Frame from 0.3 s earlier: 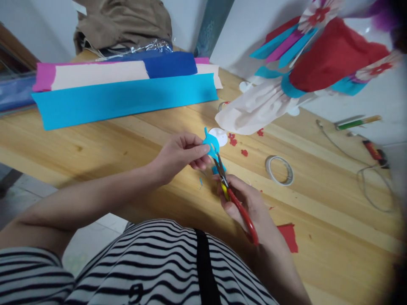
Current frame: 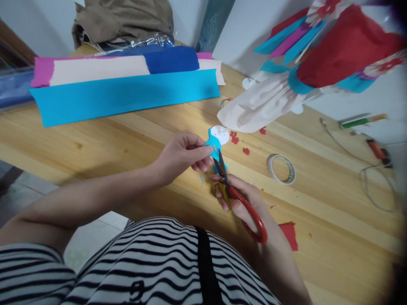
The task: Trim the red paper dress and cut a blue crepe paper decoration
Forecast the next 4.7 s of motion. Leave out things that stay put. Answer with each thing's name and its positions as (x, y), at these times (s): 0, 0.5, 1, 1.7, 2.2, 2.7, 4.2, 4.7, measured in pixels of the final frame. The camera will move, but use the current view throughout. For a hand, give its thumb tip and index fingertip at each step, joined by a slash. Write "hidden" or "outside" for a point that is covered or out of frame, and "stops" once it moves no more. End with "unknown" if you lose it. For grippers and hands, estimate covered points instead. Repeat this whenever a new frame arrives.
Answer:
right hand: (230, 201)/(209, 184) (228, 199)/(209, 184) (223, 196)/(209, 185) (210, 197)/(211, 187) (209, 191)/(213, 187) (211, 193)/(212, 191) (210, 189)/(212, 179) (211, 189)/(212, 182)

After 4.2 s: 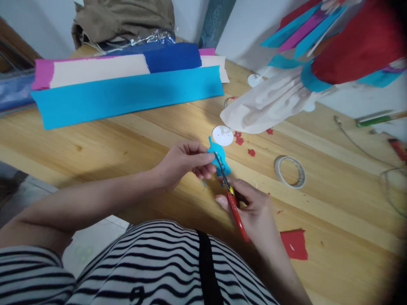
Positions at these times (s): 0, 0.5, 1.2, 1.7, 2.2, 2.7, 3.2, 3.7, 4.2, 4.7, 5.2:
red-handled scissors: (231, 198) (232, 199) (231, 197) (234, 197) (238, 193) (248, 203) (238, 198) stops
left hand: (219, 159)/(210, 164) (219, 159)/(212, 165) (219, 159)/(212, 165) (219, 153)/(207, 155) (222, 154)/(206, 156) (220, 152)/(205, 156) (221, 155)/(208, 160) (223, 157)/(212, 163) (224, 156)/(212, 163) (224, 158)/(210, 164) (224, 157)/(214, 163)
right hand: (212, 194)/(215, 183) (213, 193)/(214, 185) (213, 193)/(215, 184) (214, 195)/(217, 183) (221, 189)/(223, 178) (227, 198)/(227, 185) (221, 196)/(216, 184) (216, 196)/(215, 183) (214, 195)/(213, 183) (216, 195)/(213, 184) (213, 203)/(217, 197)

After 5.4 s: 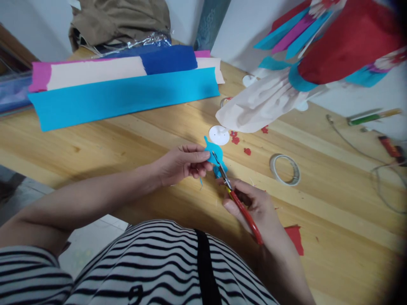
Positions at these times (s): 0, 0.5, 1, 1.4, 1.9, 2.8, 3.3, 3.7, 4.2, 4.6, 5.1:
red-handled scissors: (235, 197) (236, 193) (227, 191) (233, 196) (232, 190) (231, 193) stops
small blue crepe paper cutout: (214, 152) (214, 154) (213, 154) (207, 140) (207, 139) (211, 146) stops
left hand: (220, 157)/(209, 161) (218, 157)/(208, 160) (213, 159)/(203, 160) (214, 147)/(198, 148) (214, 147)/(198, 149) (214, 151)/(203, 156) (213, 150)/(202, 154) (213, 150)/(202, 154) (215, 150)/(203, 154) (216, 152)/(202, 155) (218, 151)/(202, 156)
right hand: (213, 199)/(214, 189) (216, 191)/(216, 183) (218, 187)/(221, 174) (216, 193)/(216, 184) (219, 188)/(221, 179) (213, 192)/(216, 183) (214, 189)/(216, 179) stops

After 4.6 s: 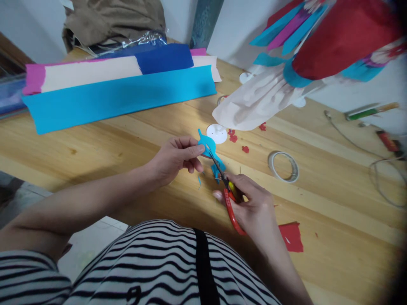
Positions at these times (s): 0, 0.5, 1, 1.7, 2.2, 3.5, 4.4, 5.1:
red-handled scissors: (228, 191) (228, 191) (238, 194) (229, 194) (229, 194) (231, 193) (230, 198) (229, 197)
left hand: (213, 151)/(199, 154) (215, 150)/(199, 155) (209, 146)/(198, 152) (212, 152)/(201, 157) (211, 154)/(203, 160) (217, 150)/(208, 157) (212, 156)/(202, 163) (213, 158)/(203, 164)
right hand: (214, 187)/(215, 178) (215, 187)/(216, 178) (218, 192)/(221, 182) (211, 189)/(217, 186) (214, 188)/(216, 186) (217, 187)/(217, 183) (211, 196)/(216, 194) (210, 192)/(215, 185)

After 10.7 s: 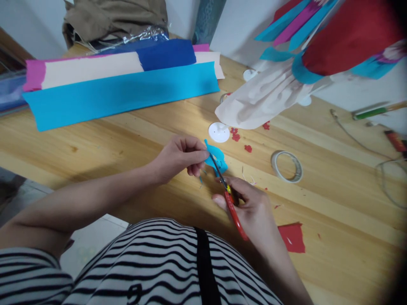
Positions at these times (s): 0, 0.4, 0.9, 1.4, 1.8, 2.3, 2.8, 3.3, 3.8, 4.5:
small blue crepe paper cutout: (216, 158) (216, 157) (216, 158) (215, 158) (214, 158) (214, 156) (212, 149) stops
left hand: (211, 158)/(201, 163) (212, 159)/(202, 164) (212, 158)/(203, 163) (212, 151)/(200, 162) (213, 158)/(200, 163) (219, 158)/(201, 163) (214, 148)/(199, 157) (212, 147)/(200, 156) stops

